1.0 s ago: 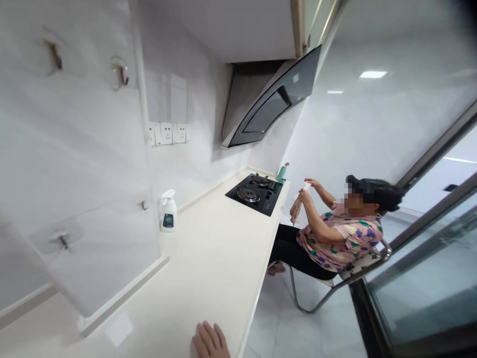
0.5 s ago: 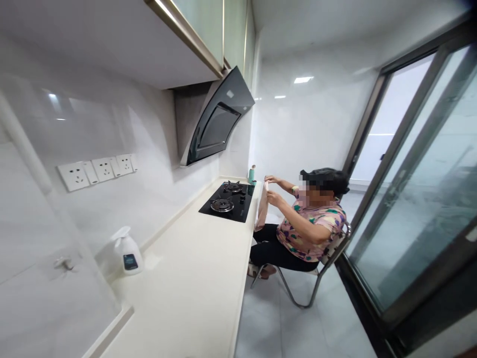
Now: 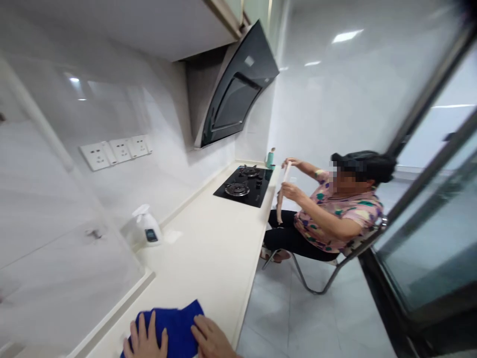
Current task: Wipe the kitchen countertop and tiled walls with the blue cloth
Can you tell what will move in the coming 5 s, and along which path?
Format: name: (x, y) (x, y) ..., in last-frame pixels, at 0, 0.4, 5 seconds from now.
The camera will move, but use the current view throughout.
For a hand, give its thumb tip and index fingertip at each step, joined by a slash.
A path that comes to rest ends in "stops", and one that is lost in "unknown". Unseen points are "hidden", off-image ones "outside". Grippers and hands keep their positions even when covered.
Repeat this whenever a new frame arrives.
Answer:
blue cloth: (170, 331) (189, 332) (189, 349)
left hand: (158, 332)/(151, 316) (173, 355)/(165, 336) (180, 342)/(180, 320)
right hand: (195, 356)/(189, 329) (219, 315)/(213, 309) outside/(148, 356)

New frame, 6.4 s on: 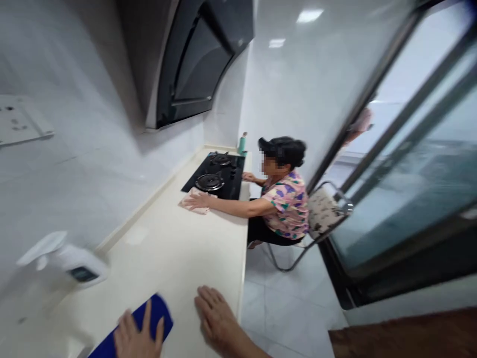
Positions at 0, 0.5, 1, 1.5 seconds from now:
blue cloth: (136, 332) (131, 291) outside outside
left hand: (155, 322)/(146, 302) (158, 264)/(149, 254) outside/(167, 330) outside
right hand: (202, 320)/(194, 300) (207, 319)/(193, 302) (206, 324)/(197, 307) (208, 331)/(201, 311)

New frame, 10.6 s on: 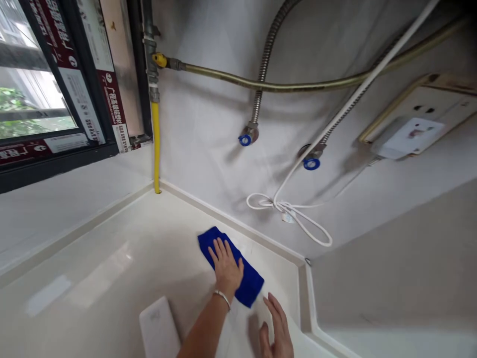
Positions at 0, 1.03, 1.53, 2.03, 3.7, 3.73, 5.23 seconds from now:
blue cloth: (230, 266) outside (255, 329) (260, 264) outside outside outside
left hand: (241, 258)/(227, 241) outside (256, 329)/(264, 308) (268, 264)/(268, 249) unknown
right hand: (265, 321)/(265, 299) outside outside/(272, 326) (276, 280)/(273, 260) outside outside outside

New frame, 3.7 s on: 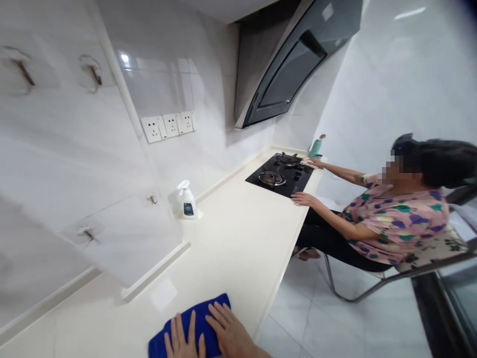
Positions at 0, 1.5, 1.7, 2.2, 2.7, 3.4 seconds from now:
blue cloth: (192, 331) (207, 337) (220, 349) outside outside outside
right hand: (219, 340)/(204, 318) (237, 341)/(220, 319) (250, 337)/(229, 322) outside outside outside

